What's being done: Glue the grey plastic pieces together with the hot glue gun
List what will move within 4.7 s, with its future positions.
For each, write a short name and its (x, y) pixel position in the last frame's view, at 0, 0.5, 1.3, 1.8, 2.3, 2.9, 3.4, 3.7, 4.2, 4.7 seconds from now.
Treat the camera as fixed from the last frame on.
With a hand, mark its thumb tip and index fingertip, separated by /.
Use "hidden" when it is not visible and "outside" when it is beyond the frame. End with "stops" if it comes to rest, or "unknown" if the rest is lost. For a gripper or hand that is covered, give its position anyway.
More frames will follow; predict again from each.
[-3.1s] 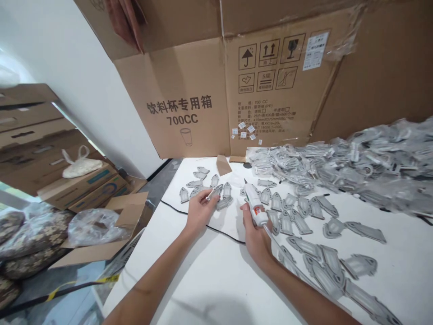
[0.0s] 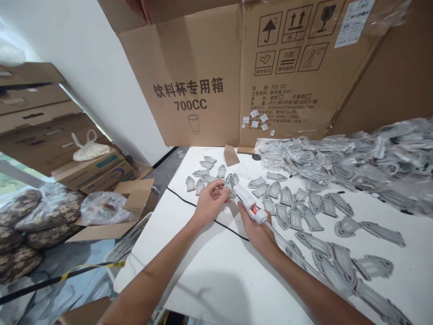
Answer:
grey plastic piece: (229, 184) (229, 185) (229, 184) (227, 183) (228, 183) (219, 179) (218, 183) (216, 185) (221, 184) (222, 185)
left hand: (233, 190)/(229, 186) (234, 189)/(229, 186) (233, 190)/(228, 186) (230, 189)/(229, 185) (222, 188)/(229, 184) (225, 185)/(217, 182) (224, 184)/(219, 186) (223, 185)/(215, 179) (225, 184)/(219, 183) (228, 186)/(225, 183)
right hand: (240, 205)/(244, 218) (241, 205)/(243, 221) (240, 202)/(245, 223) (240, 202)/(247, 223) (241, 205)/(245, 222) (245, 202)/(247, 219) (245, 201)/(247, 217) (244, 203)/(248, 218) (239, 206)/(251, 223) (239, 208)/(252, 222)

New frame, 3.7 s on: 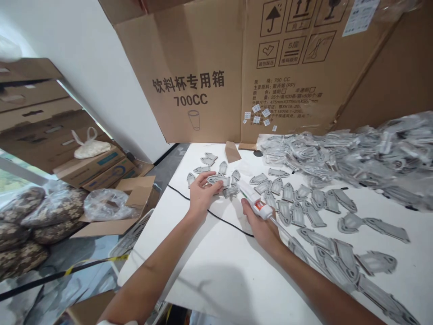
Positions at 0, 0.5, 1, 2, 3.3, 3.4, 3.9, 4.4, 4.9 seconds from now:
left hand: (225, 181)/(217, 175) (227, 180)/(221, 179) (230, 182)/(226, 179) (230, 182)/(228, 180) (230, 182)/(228, 180) stops

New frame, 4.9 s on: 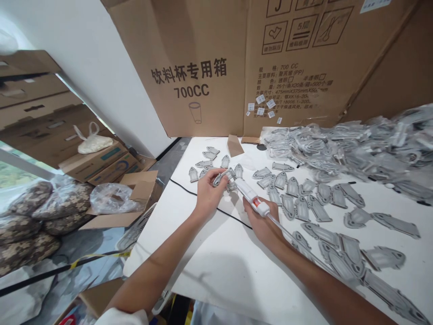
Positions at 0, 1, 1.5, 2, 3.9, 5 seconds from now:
white hot glue gun: (252, 196) (251, 195) (252, 194) (277, 186) hidden (249, 195)
grey plastic piece: (223, 177) (226, 177) (223, 175) (235, 193) stops
grey plastic piece: (266, 181) (266, 181) (266, 181) hidden (241, 171) (231, 175)
left hand: (230, 176)/(228, 172) (226, 179)/(231, 175) (225, 177)/(228, 172) (237, 194)/(243, 189) (245, 175)/(236, 177) (237, 178)/(231, 178)
right hand: (245, 200)/(251, 214) (245, 199)/(250, 212) (246, 199)/(250, 212) (265, 185)/(259, 200) unknown

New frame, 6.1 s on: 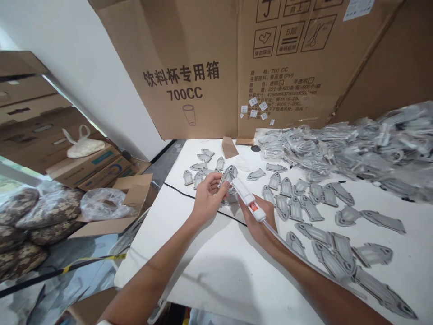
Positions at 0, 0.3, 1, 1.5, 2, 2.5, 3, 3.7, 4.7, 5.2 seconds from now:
grey plastic piece: (227, 177) (228, 176) (228, 176) (228, 175) (227, 175) (221, 174) (215, 171) (214, 177) (218, 178) (218, 178)
left hand: (232, 182)/(227, 181) (232, 182)/(227, 181) (232, 181)/(227, 181) (232, 181)/(227, 181) (227, 182)/(227, 180) (221, 179)/(221, 176) (223, 176)/(217, 172) (223, 176)/(215, 172) (227, 178)/(222, 175) (227, 177)/(221, 176)

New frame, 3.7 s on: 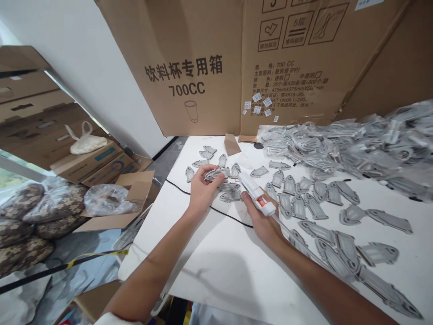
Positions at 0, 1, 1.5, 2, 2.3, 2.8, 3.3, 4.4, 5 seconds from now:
white hot glue gun: (256, 194) (247, 196) (247, 196) (247, 197) (250, 198) (251, 198) (251, 198) (250, 196) (269, 188)
right hand: (245, 193)/(248, 203) (240, 197)/(248, 210) (240, 197)/(247, 210) (241, 199)/(252, 213) (242, 201)/(254, 214) (244, 202)/(255, 215) (243, 201)/(253, 215) (240, 196)/(245, 210) (256, 186)/(254, 198)

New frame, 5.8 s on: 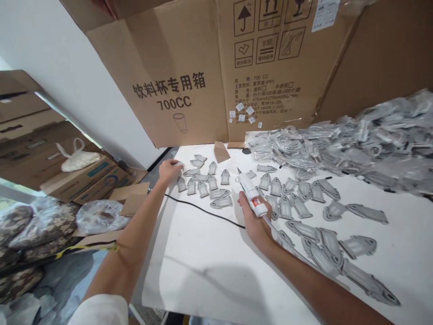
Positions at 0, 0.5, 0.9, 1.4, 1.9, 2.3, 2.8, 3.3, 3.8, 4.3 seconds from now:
white hot glue gun: (252, 194) (258, 191) (263, 189) (256, 191) (248, 194) (248, 196) (240, 203) stops
grey plastic piece: (248, 176) (248, 176) (245, 173) (212, 179) (206, 183) (208, 182) (208, 180) (204, 177) (208, 180) (207, 181)
left hand: (185, 166)/(181, 164) (235, 175)/(234, 173) (246, 177)/(245, 175) (220, 180)/(216, 179) (212, 182)/(211, 178) (213, 183)/(211, 180) (212, 182)/(209, 178) (212, 181)/(207, 182) (214, 184)/(210, 186) (214, 185)/(210, 185)
right hand: (242, 192)/(242, 205) (247, 190)/(248, 200) (252, 185)/(254, 200) (245, 187)/(239, 200) (234, 193)/(236, 203) (233, 194)/(234, 207) (227, 201)/(231, 213) stops

